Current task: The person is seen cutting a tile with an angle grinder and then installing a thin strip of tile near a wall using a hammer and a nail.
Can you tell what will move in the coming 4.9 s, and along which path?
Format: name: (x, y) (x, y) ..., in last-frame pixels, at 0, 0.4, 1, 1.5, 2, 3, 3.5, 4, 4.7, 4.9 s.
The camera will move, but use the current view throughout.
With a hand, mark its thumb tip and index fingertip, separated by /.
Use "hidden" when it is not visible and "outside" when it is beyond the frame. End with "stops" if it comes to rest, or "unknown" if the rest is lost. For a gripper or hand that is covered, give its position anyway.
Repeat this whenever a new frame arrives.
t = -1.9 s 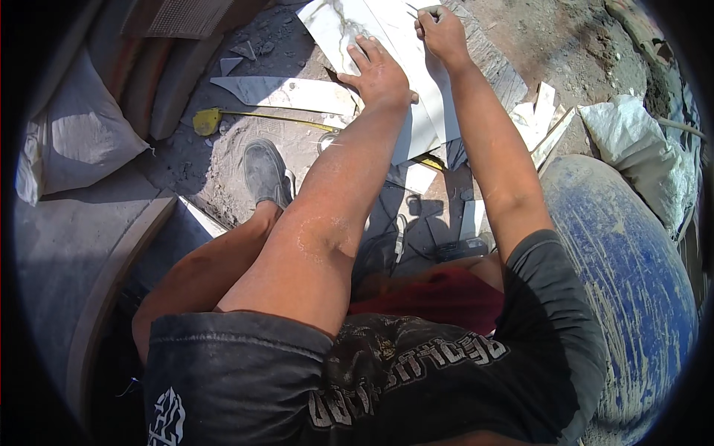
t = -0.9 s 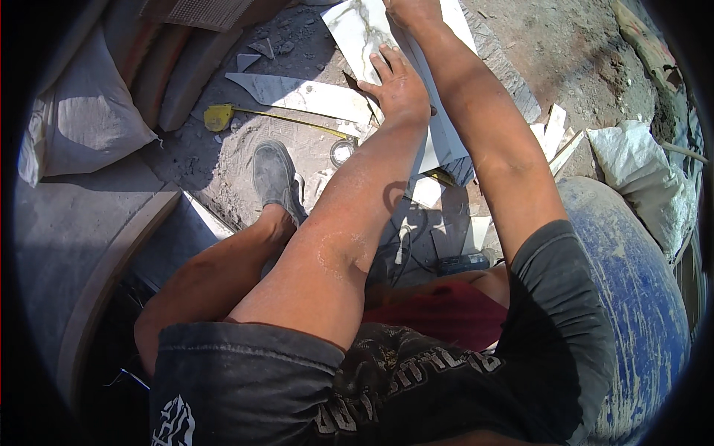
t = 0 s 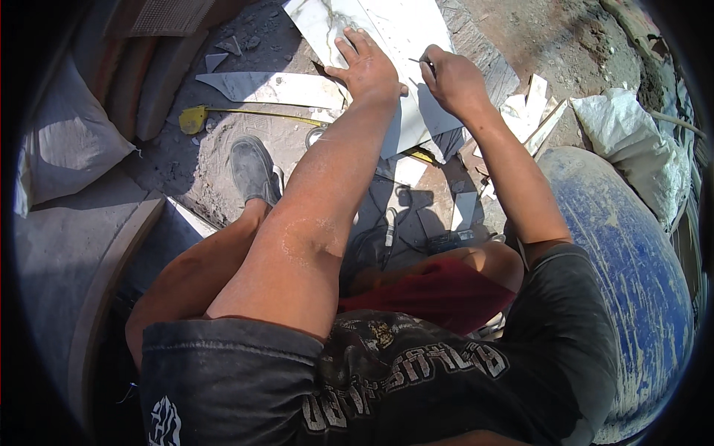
thin marking pen: (419, 61) (429, 94) (440, 137) (427, 113) (413, 87) (409, 72) (403, 65) (397, 58) (397, 43) (397, 39)
right hand: (426, 66)/(433, 64) outside (451, 148)/(450, 144) outside (422, 96)/(426, 91) (415, 82)/(419, 76) outside (402, 65)/(408, 58) outside outside

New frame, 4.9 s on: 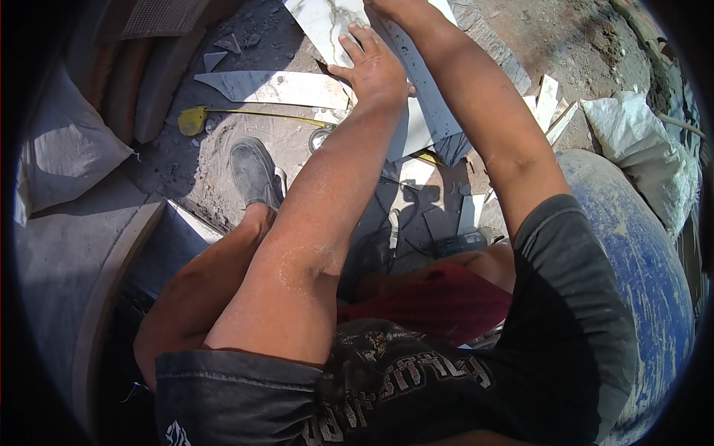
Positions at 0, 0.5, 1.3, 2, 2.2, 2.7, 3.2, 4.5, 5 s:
narrow white marble-pattern tile with bold grey vein: (347, 40) (347, 40) (347, 40) (347, 40) (347, 40) (347, 40) (347, 40) (365, 65) (318, 116)
thin marking pen: (401, 36) (401, 23) (451, 166) (442, 139) (439, 130) (434, 124) (430, 119) (466, 273) (466, 273)
right hand: outside (405, 26)/(413, 23) (463, 168)/(463, 162) outside (452, 143)/(449, 134) outside (443, 132)/(442, 128) (381, 135)/(378, 134) (350, 184)/(360, 176)

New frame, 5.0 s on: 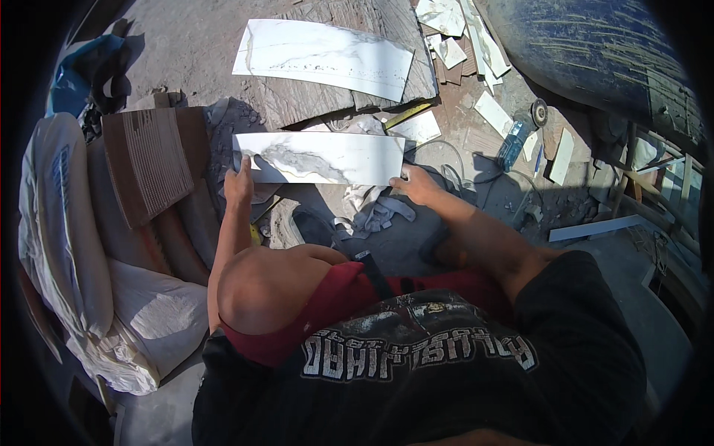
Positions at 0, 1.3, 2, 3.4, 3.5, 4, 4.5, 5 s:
narrow white marble-pattern tile with bold grey vein: (318, 158) (307, 176) stops
wide white marble-pattern tile: (324, 54) (316, 53) (324, 67) (327, 68) (327, 69) (327, 72) (328, 60) (358, 76)
left hand: (248, 155)/(234, 170) (234, 105)/(237, 104) (258, 24)/(259, 31) (243, 121)/(249, 119) (246, 123)/(252, 122) (253, 132)/(256, 135) (243, 108)/(245, 109) (286, 18)/(294, 18)
right hand: (390, 180)/(392, 169) (389, 68)/(404, 53) (383, 124)/(398, 101) (416, 43)/(416, 42) (414, 38)/(415, 41) (407, 35)/(409, 33) (414, 44)/(416, 44) (409, 154)/(410, 146)

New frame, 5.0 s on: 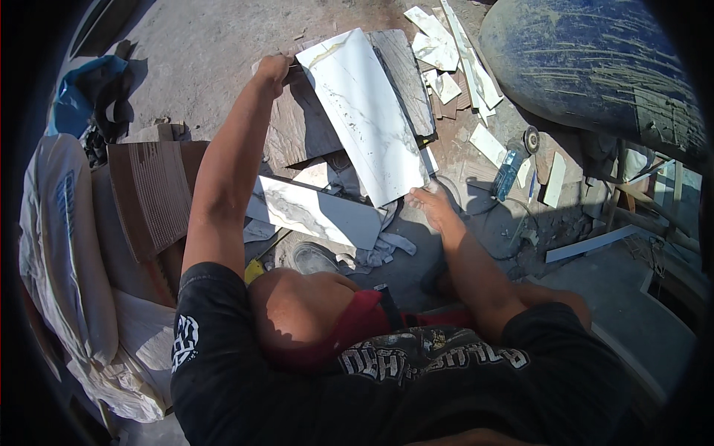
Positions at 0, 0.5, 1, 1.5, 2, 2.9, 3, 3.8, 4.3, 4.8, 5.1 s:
wide white marble-pattern tile: (364, 115) (371, 96) (370, 100) (375, 107) (375, 107) (375, 107) (375, 107) (375, 107) (375, 107) (375, 107) (388, 100)
blue angle grinder: (513, 164) (513, 164) (513, 164) (521, 160) (550, 172) (600, 201) (597, 195) (570, 188) (598, 166) (563, 153) (538, 141)
left hand: (293, 54)/(301, 53) (318, 27)/(324, 27) (314, 36)/(313, 30) (322, 94)/(317, 93) (525, 187)/(520, 178) (572, 214)/(551, 177) (570, 211)/(547, 175) (544, 179)/(520, 157) (531, 167)/(525, 123) (353, 147)/(346, 149) (372, 157)/(366, 163)
right hand: (411, 189)/(412, 182) (393, 176)/(394, 171) (476, 152)/(478, 155) (489, 158)/(504, 166) (533, 153)/(528, 140) (603, 133)/(595, 129) (598, 127)/(589, 129) (551, 92)/(533, 92) (521, 111)/(521, 98) (487, 112)/(499, 94) (476, 120)/(491, 103)

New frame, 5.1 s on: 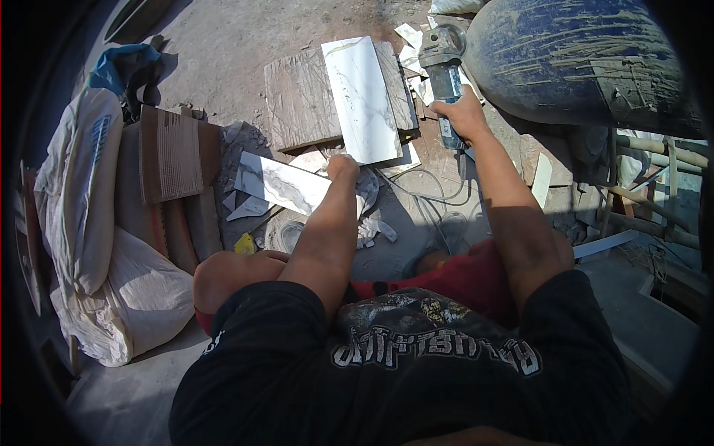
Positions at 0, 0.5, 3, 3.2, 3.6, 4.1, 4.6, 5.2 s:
wide white marble-pattern tile: (363, 99) (359, 97) hidden (366, 86) stops
blue angle grinder: (445, 78) (376, 54) (299, 67) stops
left hand: (352, 154)/(347, 161) (370, 152)/(373, 155) unknown
right hand: (435, 106)/(452, 93) (374, 89)/(397, 66) (303, 87)/(317, 70) stops

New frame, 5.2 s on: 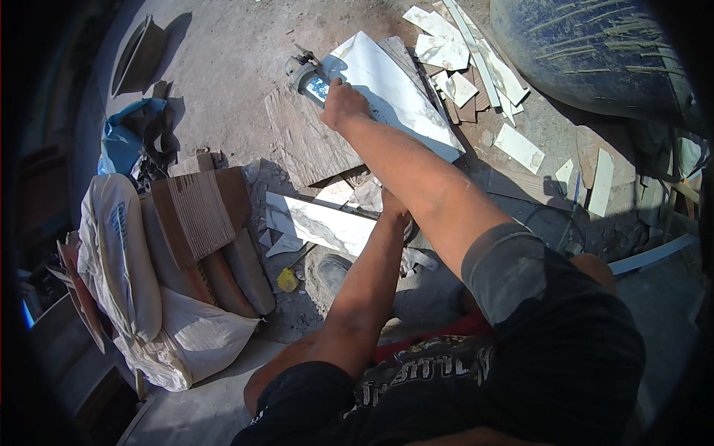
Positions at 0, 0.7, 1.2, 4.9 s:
blue angle grinder: (316, 87) (321, 87) (319, 89) (342, 112)
right hand: (326, 112)/(340, 88) (331, 110)/(340, 91) (329, 117)/(343, 91) (351, 143)/(368, 116)

